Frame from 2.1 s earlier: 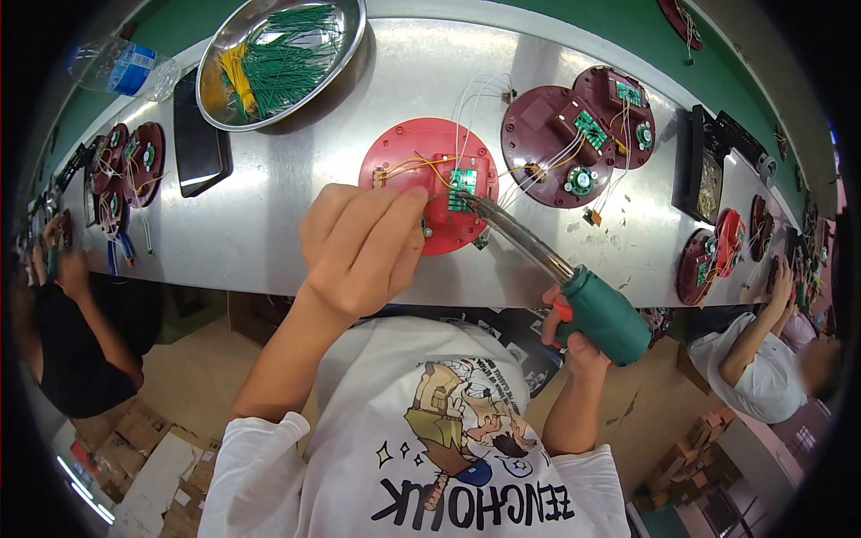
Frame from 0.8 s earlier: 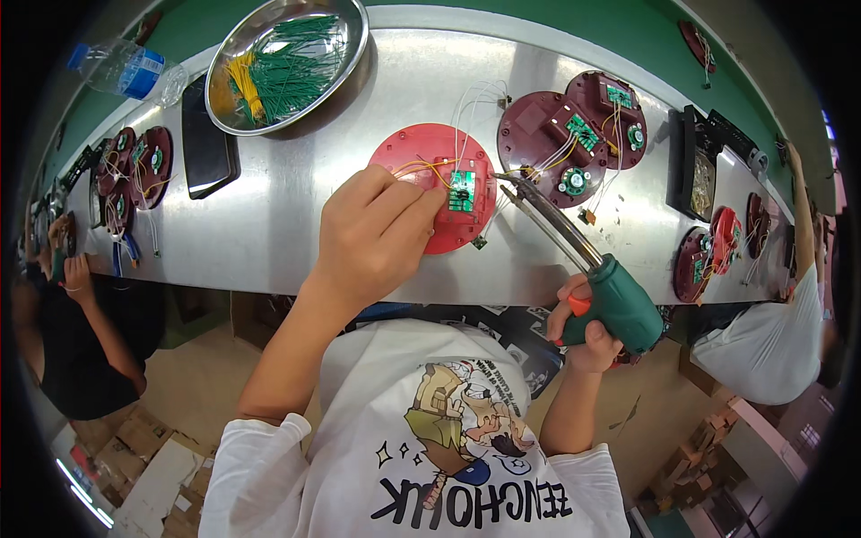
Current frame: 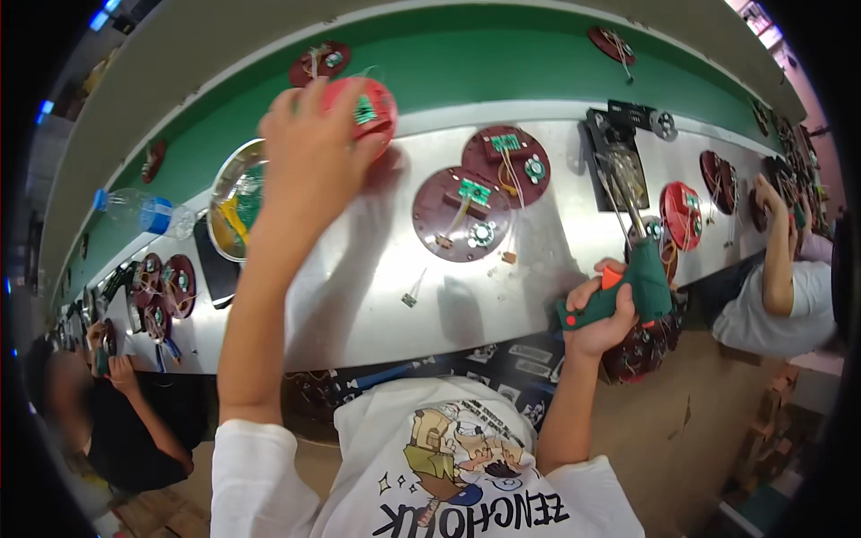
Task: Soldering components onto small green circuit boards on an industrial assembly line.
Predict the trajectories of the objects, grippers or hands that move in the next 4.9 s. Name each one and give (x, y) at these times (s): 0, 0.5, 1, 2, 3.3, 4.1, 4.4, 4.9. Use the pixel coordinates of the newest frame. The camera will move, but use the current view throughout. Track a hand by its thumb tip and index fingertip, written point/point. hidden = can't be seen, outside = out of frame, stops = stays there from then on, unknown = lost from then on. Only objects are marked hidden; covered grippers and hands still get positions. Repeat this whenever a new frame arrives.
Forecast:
green soldering gun: (643, 276) (639, 284) (640, 279) (626, 280) (543, 331) (545, 332) (539, 337) (532, 338)
bright red disc with circuit board: (352, 118) (571, 57) stops
maroon disc with circuit board: (461, 214) (424, 242) (376, 269) stops
left hand: (381, 149)/(374, 99) (430, 235)/(431, 197) (296, 196)/(293, 185) (302, 219)/(304, 211) (375, 284)/(372, 275) (355, 290)/(360, 270) (377, 292)/(378, 277) (377, 293)/(377, 279)
right hand: (632, 288)/(608, 266) (625, 293)/(604, 270) (627, 287)/(606, 268) (607, 295)/(589, 270) (525, 359)/(513, 325) (523, 358)/(513, 323) (519, 360)/(512, 325) (512, 368)/(509, 326)

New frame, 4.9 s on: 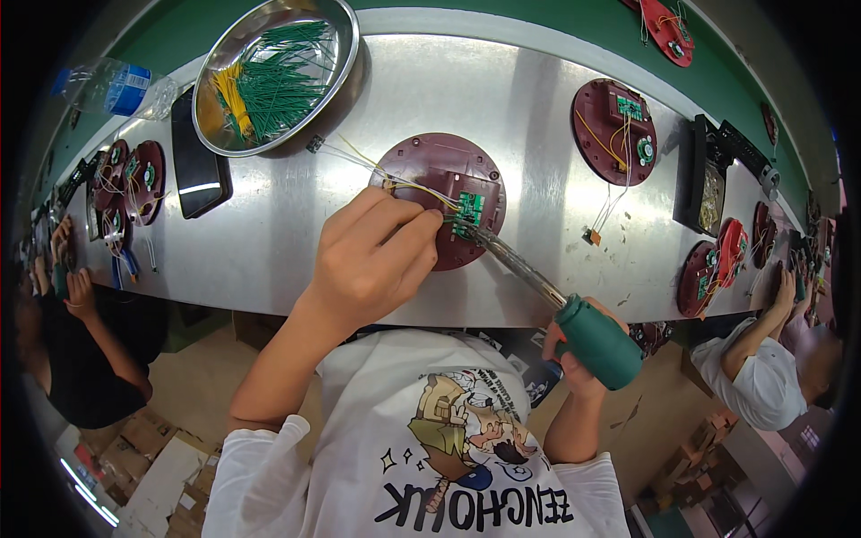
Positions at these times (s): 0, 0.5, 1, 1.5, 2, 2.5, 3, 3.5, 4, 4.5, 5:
green soldering gun: (588, 334) (612, 321) (631, 320) (689, 331) (687, 336) (703, 321) (710, 308) (709, 310) (640, 317) (593, 314) (597, 311)
maroon disc with circuit board: (439, 202) (439, 202) (451, 207) outside outside stops
maroon disc with circuit board: (637, 1) (637, 1) (637, 1) (637, 1) (631, 5) (527, 184) (464, 186) stops
left hand: (422, 231)/(432, 215) (420, 227)/(432, 213) (423, 249)/(418, 187) outside outside (526, 155)/(511, 145) (272, 91)/(276, 79) (288, 79)/(285, 84) (415, 167)/(421, 152) (456, 202)/(455, 191) (455, 202)/(454, 191)
right hand: (562, 363)/(561, 308) (585, 355)/(573, 299) (605, 338)/(604, 294) (677, 333)/(671, 297) (679, 339)/(668, 304) (691, 318)/(686, 290) (699, 307)/(691, 277) (699, 307)/(690, 279) (618, 340)/(611, 286) (562, 339)/(566, 293) (570, 331)/(568, 296)

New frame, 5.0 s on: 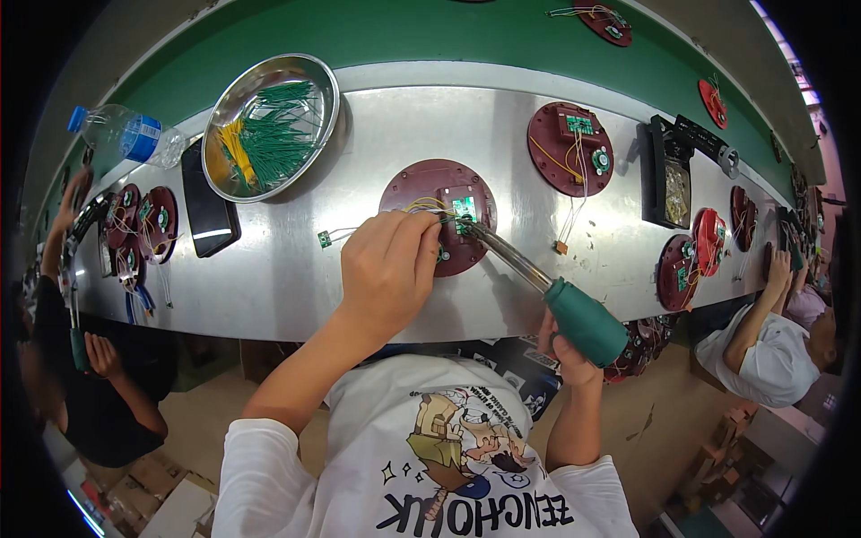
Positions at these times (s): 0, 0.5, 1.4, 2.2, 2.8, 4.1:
green soldering gun: (577, 316) (585, 317) (580, 321) (588, 274) (650, 329) (665, 252)
maroon disc with circuit board: (437, 217) (437, 217) (437, 217) (451, 217) (472, 32) (599, 41)
maroon disc with circuit board: outside outside outside outside outside (392, 134)
left hand: (432, 231)/(430, 221) (434, 233)/(435, 221) (435, 241)/(439, 225) (407, 225)/(415, 213) (470, 50)/(470, 18) (401, 142)/(399, 103)
right hand: (553, 338)/(548, 306) (560, 343)/(554, 302) (554, 342)/(551, 306) (568, 306)/(575, 265) (635, 337)/(622, 296) (643, 264)/(644, 256)

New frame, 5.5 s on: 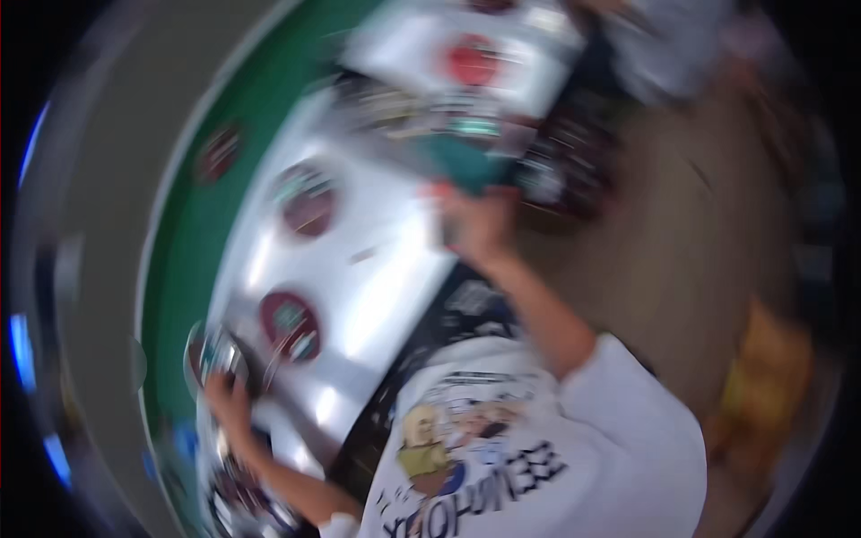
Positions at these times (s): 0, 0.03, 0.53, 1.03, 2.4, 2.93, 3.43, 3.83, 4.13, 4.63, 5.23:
green soldering gun: (457, 161) (432, 165) (433, 153) (486, 170) (432, 286) (423, 281) (426, 273) (431, 281) (437, 288) (434, 286) (434, 262)
left hand: (243, 360)/(237, 356) (236, 371)/(231, 367) (216, 341)/(207, 336) (235, 359)/(229, 352) (309, 329)/(299, 328) (311, 329)/(299, 328) (292, 358)/(263, 349) (303, 331)/(290, 322) (313, 331)/(301, 326) stops
right hand: (461, 192)/(457, 213) (435, 196)/(435, 216) (418, 193)/(423, 199) (469, 202)/(448, 189) (428, 329)/(422, 304) (424, 323)/(414, 295) (426, 313)/(413, 290) (430, 317)/(411, 293) (429, 323)/(417, 298) (429, 325)/(419, 302) (438, 306)/(422, 280)

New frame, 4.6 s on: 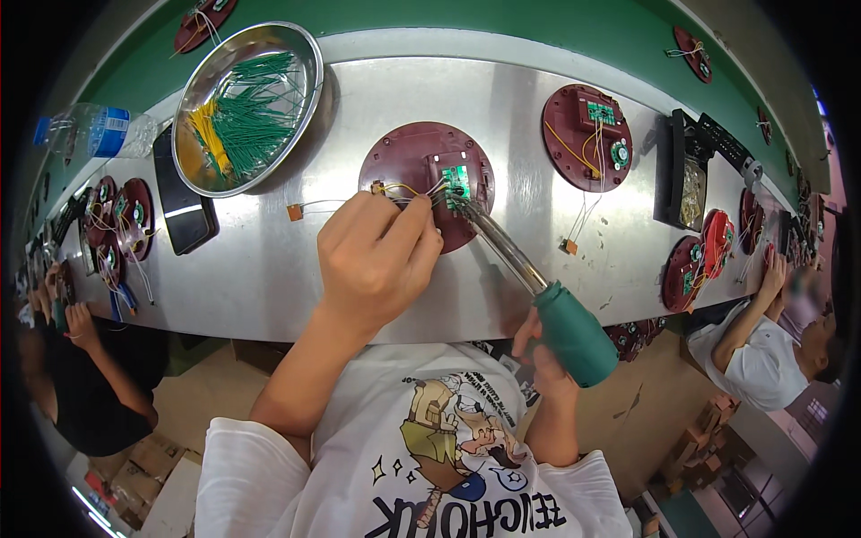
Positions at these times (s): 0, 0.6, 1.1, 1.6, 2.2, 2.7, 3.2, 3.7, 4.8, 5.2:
green soldering gun: (569, 327) (604, 324) (665, 303) (663, 298) (663, 295) (668, 301) stops
maroon disc with circuit board: (426, 187) (426, 187) (426, 187) (433, 195) (714, 21) stops
maroon disc with circuit board: (204, 20) (204, 20) (204, 20) (204, 20) outside (443, 216) (436, 211) stops
left hand: (419, 216)/(425, 200) (419, 214)/(425, 201) (419, 216)/(423, 206) (432, 222)/(436, 160) outside (431, 188)/(488, 183) (314, 98)/(320, 85) (277, 105)/(279, 92) (241, 85)/(247, 72) (262, 137)/(265, 127)
right hand: (531, 347)/(530, 311) (573, 357)/(564, 309) (642, 322)/(630, 286) (643, 313)/(625, 279) (647, 302)/(633, 275) (651, 305)/(638, 278) stops

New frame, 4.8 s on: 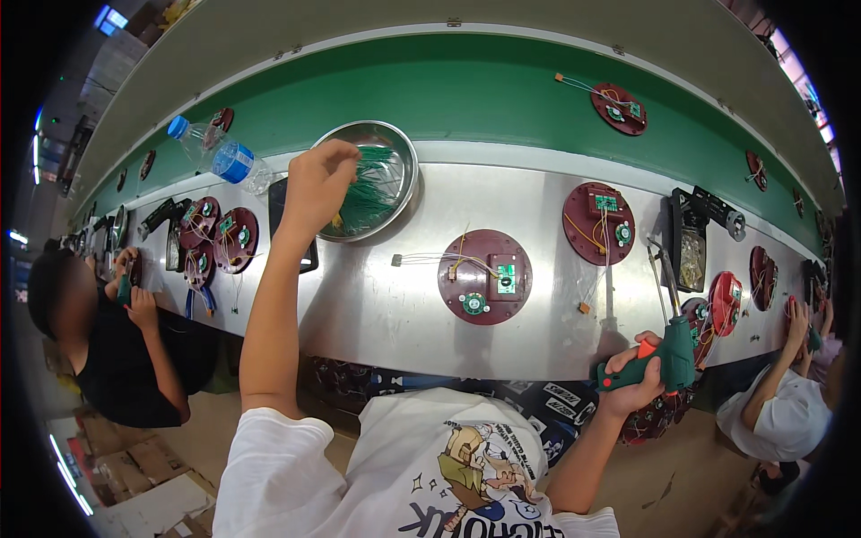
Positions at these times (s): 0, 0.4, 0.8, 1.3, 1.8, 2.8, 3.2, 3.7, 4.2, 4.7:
green soldering gun: (675, 351) (676, 350) (677, 350) (592, 382) (584, 384) (597, 377) (590, 382) (590, 383) (613, 377) (667, 370)
left hand: (352, 164)/(356, 155) (365, 206)/(367, 199) (369, 205)/(365, 203) (471, 289)/(478, 279) (479, 285)/(482, 280) (461, 276)/(460, 249) (475, 292)/(482, 275) (479, 293)/(489, 279) (478, 294)/(489, 280) (490, 298)/(504, 256)
right hand: (658, 357)/(649, 336) (659, 356)/(650, 335) (659, 356)/(650, 335) (564, 394)/(576, 358) (560, 397)/(559, 367) (572, 395)/(573, 358) (560, 398)/(565, 364) (558, 399)/(565, 368) (585, 401)/(580, 367) (641, 386)/(632, 356)

